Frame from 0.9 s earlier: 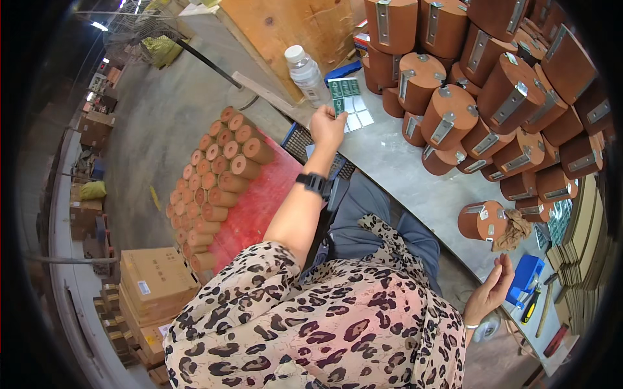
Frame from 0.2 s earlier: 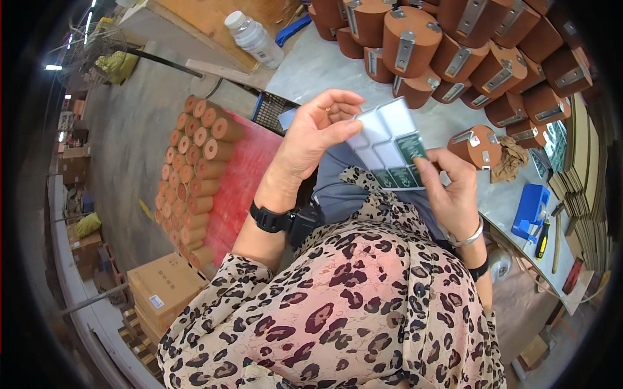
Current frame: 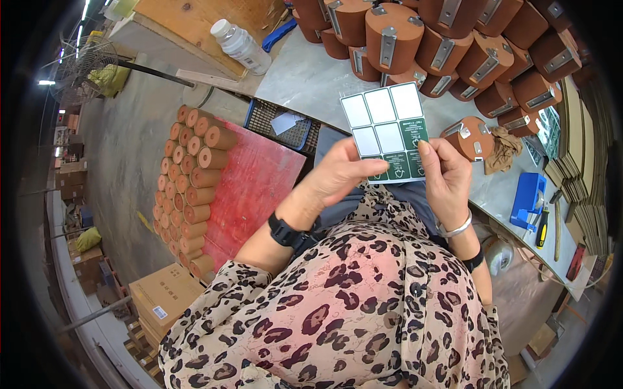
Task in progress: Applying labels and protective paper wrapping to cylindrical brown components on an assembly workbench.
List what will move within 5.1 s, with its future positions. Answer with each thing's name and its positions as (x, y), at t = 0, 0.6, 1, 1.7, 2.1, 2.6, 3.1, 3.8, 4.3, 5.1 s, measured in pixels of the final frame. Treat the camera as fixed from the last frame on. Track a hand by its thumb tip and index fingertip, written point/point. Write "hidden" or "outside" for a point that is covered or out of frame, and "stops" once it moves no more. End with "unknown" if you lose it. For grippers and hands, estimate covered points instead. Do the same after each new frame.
sheet of green labels: (386, 134) (367, 157) (372, 158) (293, 61) (300, 61) stops
single green label: (414, 132) (404, 163) (405, 164) (436, 149) (448, 154) (415, 142) (418, 146) (495, 181) (489, 170) (469, 153)
left hand: (382, 159)/(389, 134) (384, 163)/(386, 152) (386, 172)/(388, 159) (300, 66)/(298, 58) (319, 80)/(299, 71) (413, 130)/(411, 145) (413, 139)/(413, 149) (444, 164)/(440, 119) (458, 120)/(467, 128) (459, 126)/(464, 129)
right hand: (419, 145)/(416, 150) (400, 167)/(403, 158) (405, 165)/(405, 160) (450, 154)/(450, 154) (459, 163)/(461, 163) (422, 148)/(426, 146) (419, 164)/(428, 158) (498, 182)/(495, 189) (496, 170)/(491, 177) (476, 151)/(470, 162)

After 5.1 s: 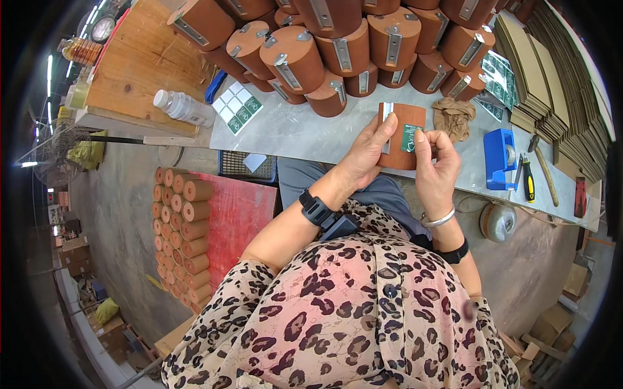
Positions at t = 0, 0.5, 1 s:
brown cylinder with metal brackets: (401, 135) (404, 135) (423, 151)
left hand: (392, 115)/(405, 115) (412, 130)/(411, 116) (420, 139)/(423, 124)
right hand: (418, 133)/(417, 146) (419, 135)/(422, 147) (418, 135)/(436, 129)

